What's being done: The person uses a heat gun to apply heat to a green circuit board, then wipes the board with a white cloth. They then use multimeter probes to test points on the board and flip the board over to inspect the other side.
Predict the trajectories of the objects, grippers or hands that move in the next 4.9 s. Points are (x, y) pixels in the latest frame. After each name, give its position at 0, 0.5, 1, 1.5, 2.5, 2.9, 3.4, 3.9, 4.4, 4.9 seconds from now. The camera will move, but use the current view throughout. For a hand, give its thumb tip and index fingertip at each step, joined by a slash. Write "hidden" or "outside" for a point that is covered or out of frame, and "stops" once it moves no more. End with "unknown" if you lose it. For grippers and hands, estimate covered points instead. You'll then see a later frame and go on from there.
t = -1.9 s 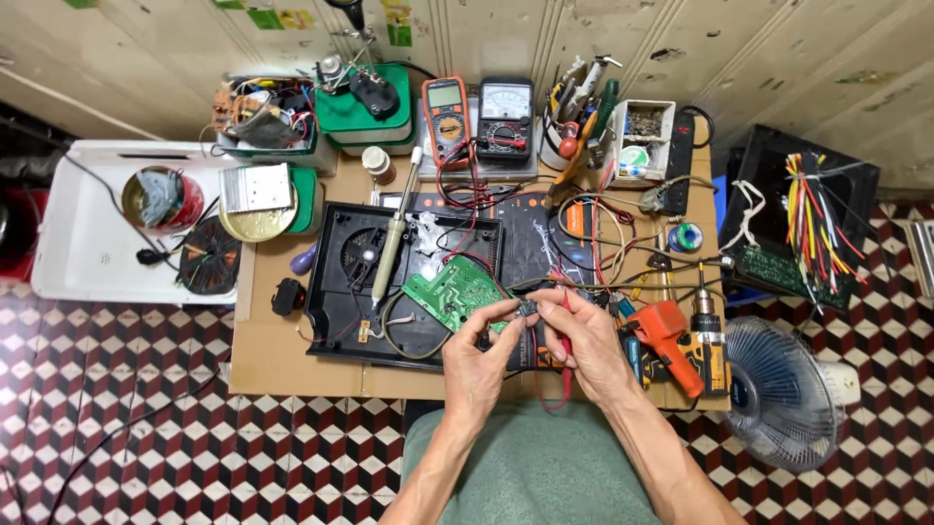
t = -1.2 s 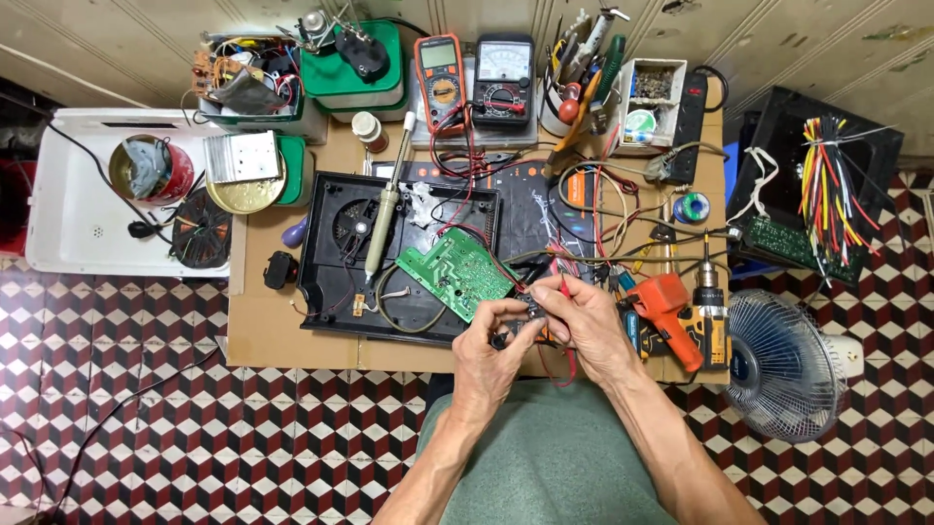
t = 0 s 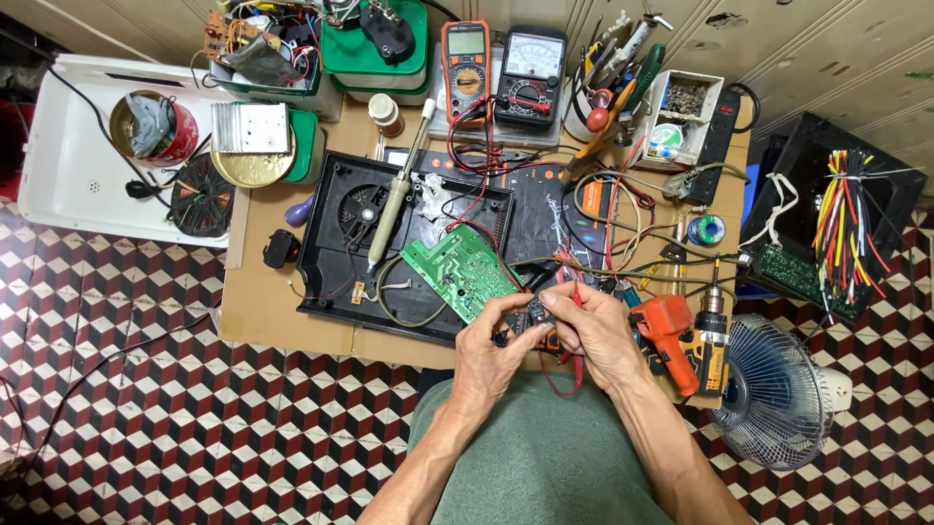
red and black multimeter probes: (576, 302) (574, 303) (573, 304) (571, 304) (570, 305) (572, 306) (567, 326) (569, 331) (555, 304) (493, 272)
small black electronic component: (536, 311) (533, 312) (532, 314) (532, 314) (531, 313) (530, 314) (525, 311) (530, 306) (570, 254) (636, 233)
left hand: (545, 330)/(525, 297) (545, 333)/(524, 300) (542, 332)/(524, 299) (542, 332)/(523, 300) (542, 332)/(522, 301) (542, 334)/(525, 299) (535, 329)/(523, 295) (533, 324)/(523, 297) (560, 322)/(559, 311) (502, 272)/(517, 281)
right hand: (549, 299)/(544, 301) (548, 301)/(542, 301) (545, 302)/(541, 303) (544, 302)/(539, 303) (545, 303)/(539, 305) (544, 303)/(538, 304) (543, 305)/(531, 311) (545, 305)/(535, 311) (578, 261)/(571, 256) (641, 239)/(639, 233)

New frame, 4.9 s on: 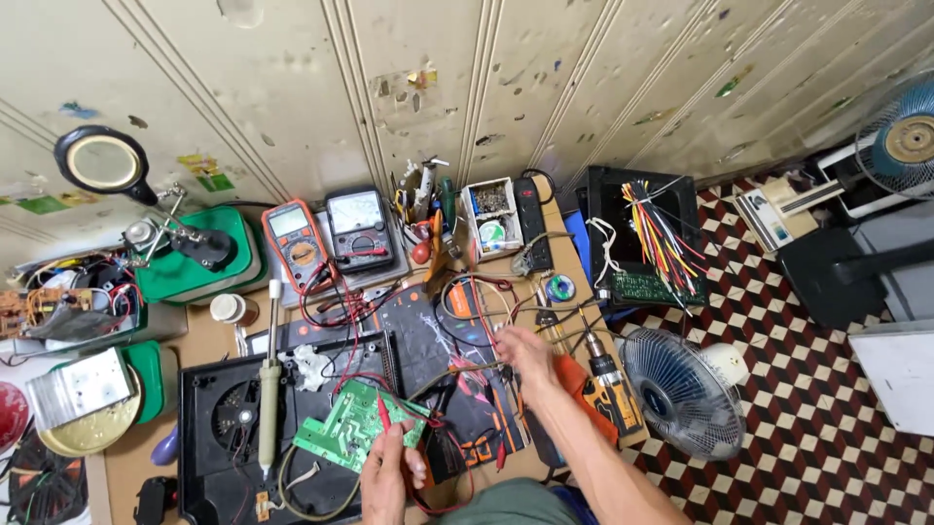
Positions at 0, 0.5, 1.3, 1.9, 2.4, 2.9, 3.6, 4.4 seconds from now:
green and tan circuit board: (358, 427) (358, 427) (358, 427) (379, 422) (368, 422) (324, 444) (248, 449) (265, 478)
red and black multimeter probes: (390, 426) (392, 411) (447, 347) (412, 349) stops
left hand: (393, 430)/(414, 427) (401, 416)/(408, 400) (395, 493)/(412, 485) (332, 444)/(345, 440) (332, 435)/(342, 434) (286, 465)/(299, 446) (200, 478)/(232, 450) (180, 503)/(195, 452)
right hand: (503, 334)/(501, 328) (523, 239)/(521, 241) (466, 364)/(468, 349) (482, 480)/(496, 441) outside/(451, 503) (331, 522)/(369, 438) outside/(288, 416) (348, 504)/(337, 465)

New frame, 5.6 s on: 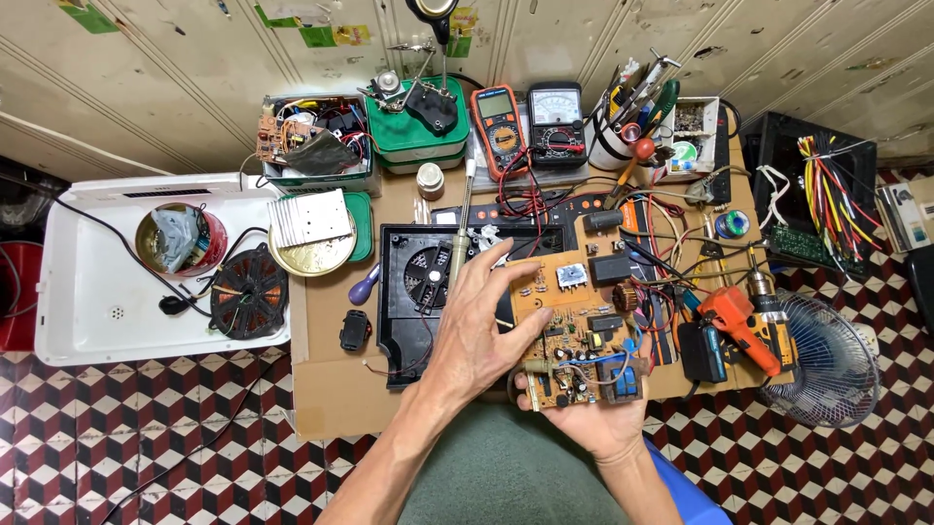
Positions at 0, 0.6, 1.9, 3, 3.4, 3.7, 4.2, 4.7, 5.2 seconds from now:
green and tan circuit board: (576, 318) (558, 324) (556, 335) stops
left hand: (545, 315)/(531, 263) (531, 305)/(519, 272) (522, 311)/(512, 287) (529, 317)/(527, 288) (527, 318)/(527, 290) (526, 318)/(527, 289) (542, 323)/(524, 278) (547, 307)/(518, 268) (548, 308)/(519, 270)
right hand: (655, 335)/(551, 315) (627, 331)/(531, 320) (618, 331)/(534, 321) (615, 338)/(534, 329) (614, 340)/(531, 332) (612, 338)/(525, 334) (614, 344)/(534, 334) stops

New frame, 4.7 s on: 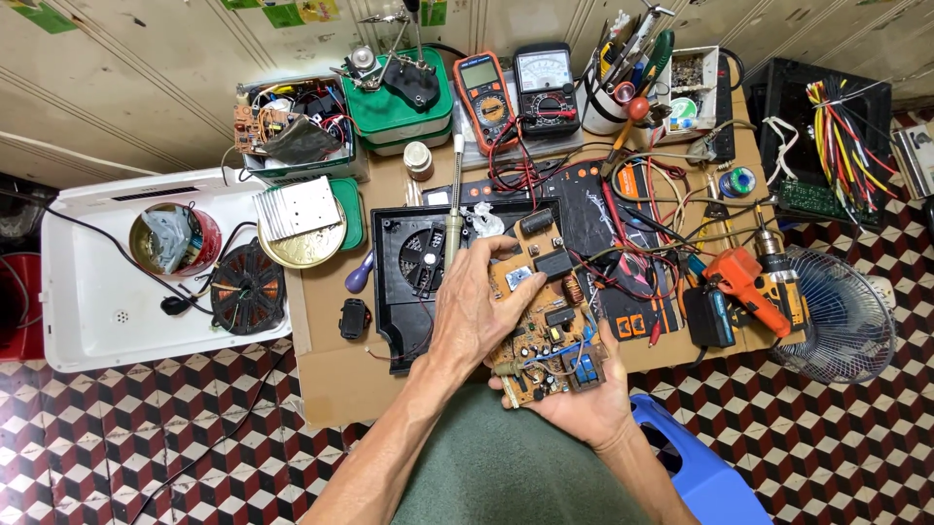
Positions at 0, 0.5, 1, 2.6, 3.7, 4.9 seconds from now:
green and tan circuit board: (543, 314) (544, 314) (543, 314) (542, 316) (557, 309) (560, 304)
left hand: (538, 282)/(507, 244) (539, 283)/(507, 246) (540, 284)/(509, 246) (540, 286)/(508, 247) (520, 303)/(552, 263) (556, 322)/(555, 302)
right hand: (609, 316)/(527, 308) (609, 316)/(528, 309) (611, 317)/(531, 308) (606, 318)/(526, 312) (612, 313)/(540, 296) (614, 318)/(548, 299)

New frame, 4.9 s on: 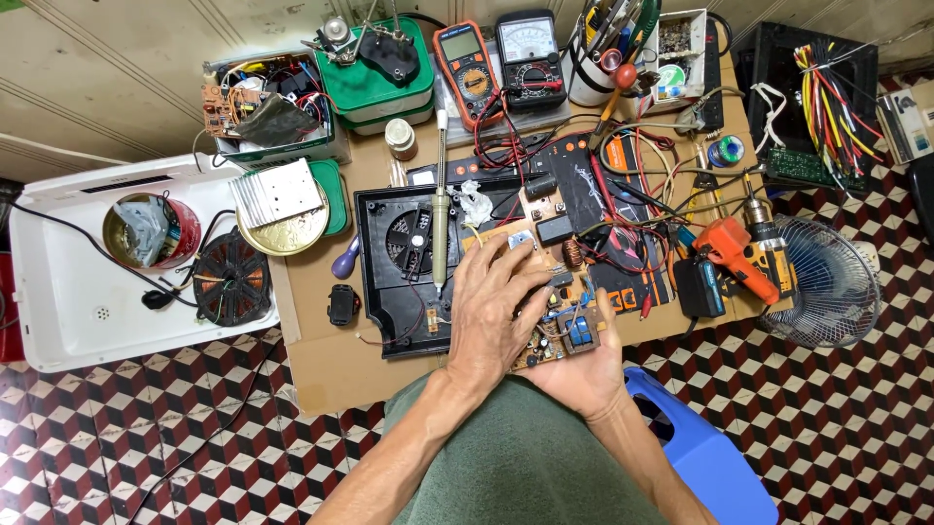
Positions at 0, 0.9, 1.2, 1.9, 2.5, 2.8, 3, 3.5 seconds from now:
left hand: (545, 294)/(544, 273) (543, 297)/(541, 275) (542, 296)/(539, 275) (449, 273)/(447, 247) (510, 317)/(506, 297) (510, 309)/(506, 288) (511, 306)/(509, 285) (496, 294)/(493, 277)
right hand: (602, 289)/(536, 272) (599, 292)/(534, 275) (598, 290)/(531, 275) (617, 283)/(523, 278) (620, 285)/(542, 274) stops

